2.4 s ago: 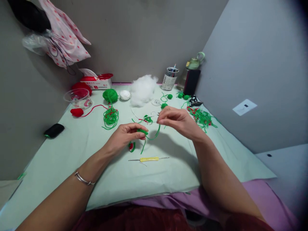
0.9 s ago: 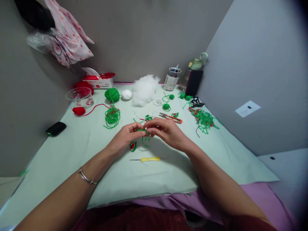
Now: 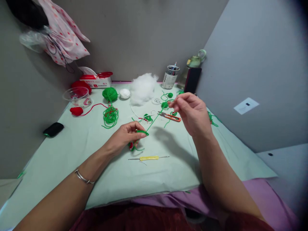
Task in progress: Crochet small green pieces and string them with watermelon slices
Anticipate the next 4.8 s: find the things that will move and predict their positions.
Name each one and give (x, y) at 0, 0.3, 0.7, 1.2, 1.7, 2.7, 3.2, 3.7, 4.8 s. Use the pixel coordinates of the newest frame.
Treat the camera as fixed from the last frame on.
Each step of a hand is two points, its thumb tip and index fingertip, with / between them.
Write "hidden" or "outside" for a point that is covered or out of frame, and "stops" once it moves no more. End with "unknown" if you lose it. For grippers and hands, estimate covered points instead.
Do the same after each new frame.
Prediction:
metal yarn needle: (172, 101) (151, 128) (150, 131) (150, 133) (147, 133) (145, 127) (140, 127) (152, 116) (149, 129)
left hand: (146, 135)/(143, 133) (146, 134)/(146, 131) (146, 135)/(147, 133) (146, 135)/(149, 134) (146, 134)/(147, 135) (143, 127)/(142, 128) (145, 131)/(141, 130) (144, 134)/(141, 133) (146, 132)/(146, 130)
right hand: (178, 98)/(177, 101) (153, 126)/(153, 129) (153, 128)/(153, 132) (151, 130)/(151, 134) (148, 131)/(148, 134) (144, 127)/(144, 125) (144, 127)/(140, 129) (154, 113)/(156, 117) (153, 126)/(152, 129)

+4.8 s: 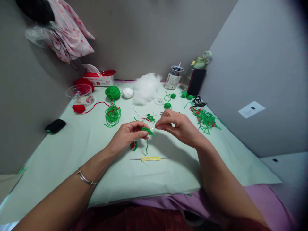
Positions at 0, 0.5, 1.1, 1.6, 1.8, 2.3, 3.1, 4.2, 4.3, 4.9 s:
metal yarn needle: (153, 129) (153, 130) (153, 131) (151, 128) (147, 126) (159, 120) (153, 124) (152, 129) (151, 130) (145, 128)
right hand: (157, 126)/(155, 130) (158, 127)/(156, 131) (157, 128)/(155, 132) (153, 127)/(151, 128) (151, 127)/(147, 127) (159, 120)/(158, 124) (158, 123)/(156, 126) (156, 126)/(154, 130) (155, 127)/(153, 131) (148, 129)/(145, 129)

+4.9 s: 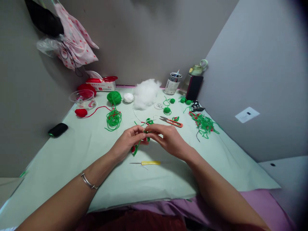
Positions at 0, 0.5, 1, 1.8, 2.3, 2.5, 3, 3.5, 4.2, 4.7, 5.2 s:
metal yarn needle: (145, 132) (172, 116) (160, 120) (151, 130) (149, 130) (147, 128) (157, 126) (169, 114) (149, 131) stops
right hand: (148, 133)/(145, 133) (176, 111)/(175, 115) (164, 119)/(163, 120) (156, 128)/(154, 132) (151, 129)/(149, 130) (149, 131)/(145, 128) (159, 123)/(157, 126) (173, 111)/(173, 113) (154, 130)/(151, 133) (155, 129)/(152, 133) (150, 131)/(151, 129)

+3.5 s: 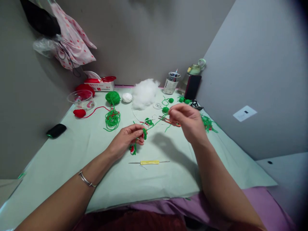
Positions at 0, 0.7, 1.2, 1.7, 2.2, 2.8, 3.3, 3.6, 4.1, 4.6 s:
metal yarn needle: (167, 114) (148, 131) (148, 131) (147, 129) (143, 132) (166, 118) (149, 130) (147, 131) (144, 131) (209, 95)
left hand: (145, 131)/(145, 130) (146, 132)/(147, 133) (147, 131)/(146, 132) (146, 131)/(145, 134) (147, 134)/(145, 138) (146, 131)/(146, 132) (147, 131)/(147, 132) (147, 131)/(147, 132) (147, 133)/(144, 133) (146, 132)/(142, 131)
right hand: (171, 110)/(171, 113) (152, 129)/(150, 133) (153, 129)/(150, 133) (149, 130)/(149, 129) (147, 131)/(144, 134) (170, 113)/(169, 116) (154, 129)/(152, 132) (151, 130)/(149, 132) (147, 132)/(143, 133) (201, 97)/(198, 103)

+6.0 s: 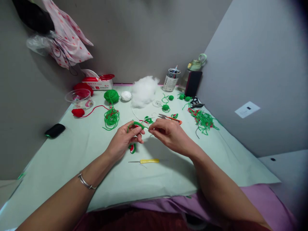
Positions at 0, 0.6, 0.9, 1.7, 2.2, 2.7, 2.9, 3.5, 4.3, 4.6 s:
crocheted watermelon slice: (138, 126) (138, 127) (138, 128) (141, 131) (156, 153) (146, 142) (148, 145) (147, 144) (139, 130) (136, 129)
metal yarn needle: (147, 128) (145, 129) (145, 129) (146, 128) (153, 119) (148, 132) (155, 124) (177, 105) hidden hidden
orange thread snips: (171, 119) (171, 119) (171, 119) (171, 119) (171, 119) (171, 119) (171, 119) (171, 119) (167, 116) (162, 115)
left hand: (143, 127)/(142, 130) (141, 126)/(141, 125) (143, 127)/(141, 126) (146, 132)/(142, 129) (158, 153)/(154, 149) (154, 146)/(149, 143) (156, 147)/(150, 147) (152, 146)/(153, 144) (144, 131)/(146, 127) (141, 128)/(142, 123)
right hand: (152, 130)/(149, 134) (149, 130)/(146, 133) (148, 129)/(146, 132) (148, 129)/(144, 130) (153, 116)/(153, 121) (147, 128)/(149, 131) (152, 119)/(154, 122) (175, 100)/(178, 104) (170, 118)/(167, 119) (166, 109)/(160, 113)

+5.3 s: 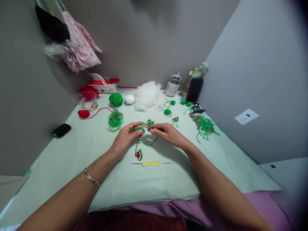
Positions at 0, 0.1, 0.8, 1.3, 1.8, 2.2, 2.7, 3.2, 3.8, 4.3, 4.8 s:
crocheted watermelon slice: (139, 131) (140, 131) (142, 134) (130, 136) (117, 139) stops
crocheted watermelon slice: (175, 119) (175, 119) (175, 119) (175, 119) (175, 119) (175, 119) (175, 119) (175, 119) (160, 126) (145, 128) (147, 130)
metal yarn needle: hidden hidden hidden hidden (149, 134) (162, 122) (170, 115) (192, 104) hidden hidden hidden
orange thread snips: (151, 128) (151, 129) (153, 130) (173, 136) stops
left hand: (145, 130)/(145, 124) (146, 132)/(145, 124) (147, 134)/(148, 128) (138, 126)/(137, 129) (148, 135)/(150, 140) (150, 135)/(153, 140) (150, 139)/(152, 141) (151, 138)/(153, 140) (147, 131)/(146, 127) (147, 131)/(145, 125) (147, 130)/(144, 132)
right hand: (150, 130)/(147, 133) (148, 133)/(146, 135) (153, 132)/(152, 137) (152, 138)/(150, 142) (149, 134)/(148, 136) (163, 116)/(165, 118) (171, 110)/(173, 113) (191, 101)/(192, 106) (159, 122)/(162, 125) (147, 133)/(150, 130) (147, 132)/(147, 134)

